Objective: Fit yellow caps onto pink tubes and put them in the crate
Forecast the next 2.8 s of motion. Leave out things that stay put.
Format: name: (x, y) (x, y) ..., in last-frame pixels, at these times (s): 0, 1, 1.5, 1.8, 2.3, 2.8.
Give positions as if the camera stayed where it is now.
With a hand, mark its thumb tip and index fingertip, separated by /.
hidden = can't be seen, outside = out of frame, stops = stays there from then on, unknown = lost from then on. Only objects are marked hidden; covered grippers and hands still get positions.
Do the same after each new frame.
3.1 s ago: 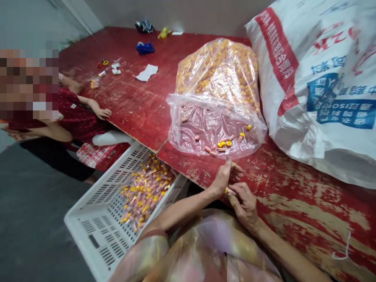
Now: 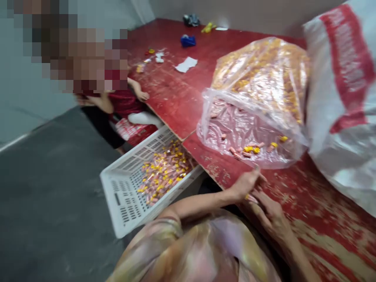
pink tube with yellow cap: hidden hidden hidden hidden (263, 158) (275, 189)
clear plastic sleeve tube: hidden hidden hidden hidden (299, 198) (279, 196)
left hand: (258, 168)/(266, 185) (211, 132)/(213, 132) (245, 104)/(243, 102) (239, 115)/(240, 113) (266, 159)/(265, 154) (272, 185)/(278, 186)

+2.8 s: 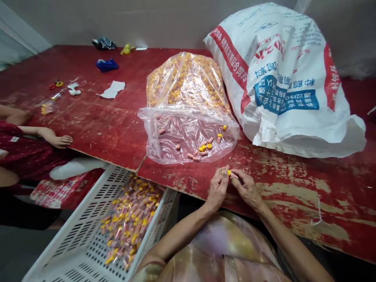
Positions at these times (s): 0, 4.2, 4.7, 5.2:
pink tube with yellow cap: hidden (197, 140) (235, 158) (239, 173)
clear plastic sleeve tube: hidden hidden (283, 165) (246, 176)
left hand: (226, 173)/(233, 170) (194, 142)/(191, 141) (232, 159)/(230, 156) (235, 174)/(238, 169)

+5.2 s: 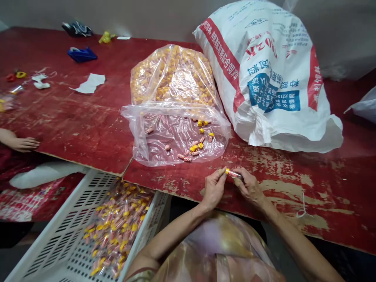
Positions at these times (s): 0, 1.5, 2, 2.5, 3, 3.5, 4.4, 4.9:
pink tube with yellow cap: hidden hidden hidden (195, 130) (239, 168) (234, 174) (189, 181) hidden
clear plastic sleeve tube: hidden hidden hidden hidden (258, 171) (241, 177) (194, 180) hidden
left hand: (227, 174)/(230, 169) (152, 159)/(155, 156) (200, 123)/(203, 120) (198, 131)/(195, 131) (237, 170)/(235, 167) (231, 176)/(234, 168) (189, 178)/(191, 183) (144, 168)/(146, 167)

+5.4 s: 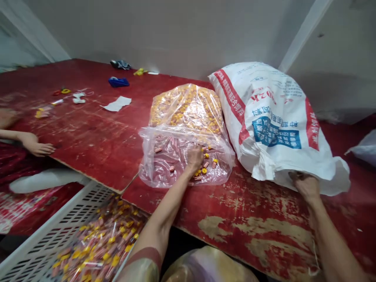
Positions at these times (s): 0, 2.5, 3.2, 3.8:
pink tube with yellow cap: hidden (206, 146) (232, 196) (236, 202)
left hand: (201, 151)/(202, 150) (206, 152)/(209, 149) (230, 198)/(229, 192) (234, 204)/(232, 198)

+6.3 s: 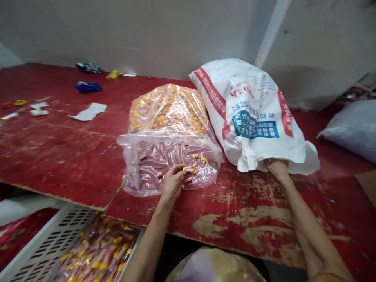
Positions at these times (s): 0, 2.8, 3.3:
pink tube with yellow cap: hidden (180, 150) (223, 194)
left hand: (188, 170)/(185, 167) (182, 151)/(183, 149) (222, 196)/(220, 192)
right hand: (263, 155)/(264, 154) (263, 167)/(265, 165) (231, 206)/(231, 197)

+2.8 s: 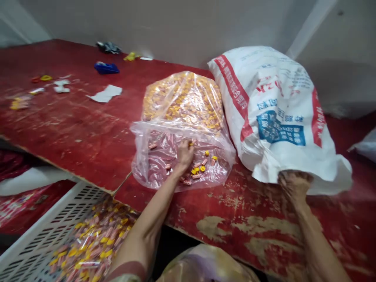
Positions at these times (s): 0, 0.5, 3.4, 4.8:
pink tube with yellow cap: (190, 144) (233, 201) hidden hidden
pink tube with yellow cap: hidden hidden (222, 200) (218, 227)
left hand: (192, 146)/(193, 144) (232, 203)/(229, 198) (220, 199)/(215, 195) (213, 194)/(221, 208)
right hand: (279, 177)/(281, 174) (241, 214)/(241, 204) unknown

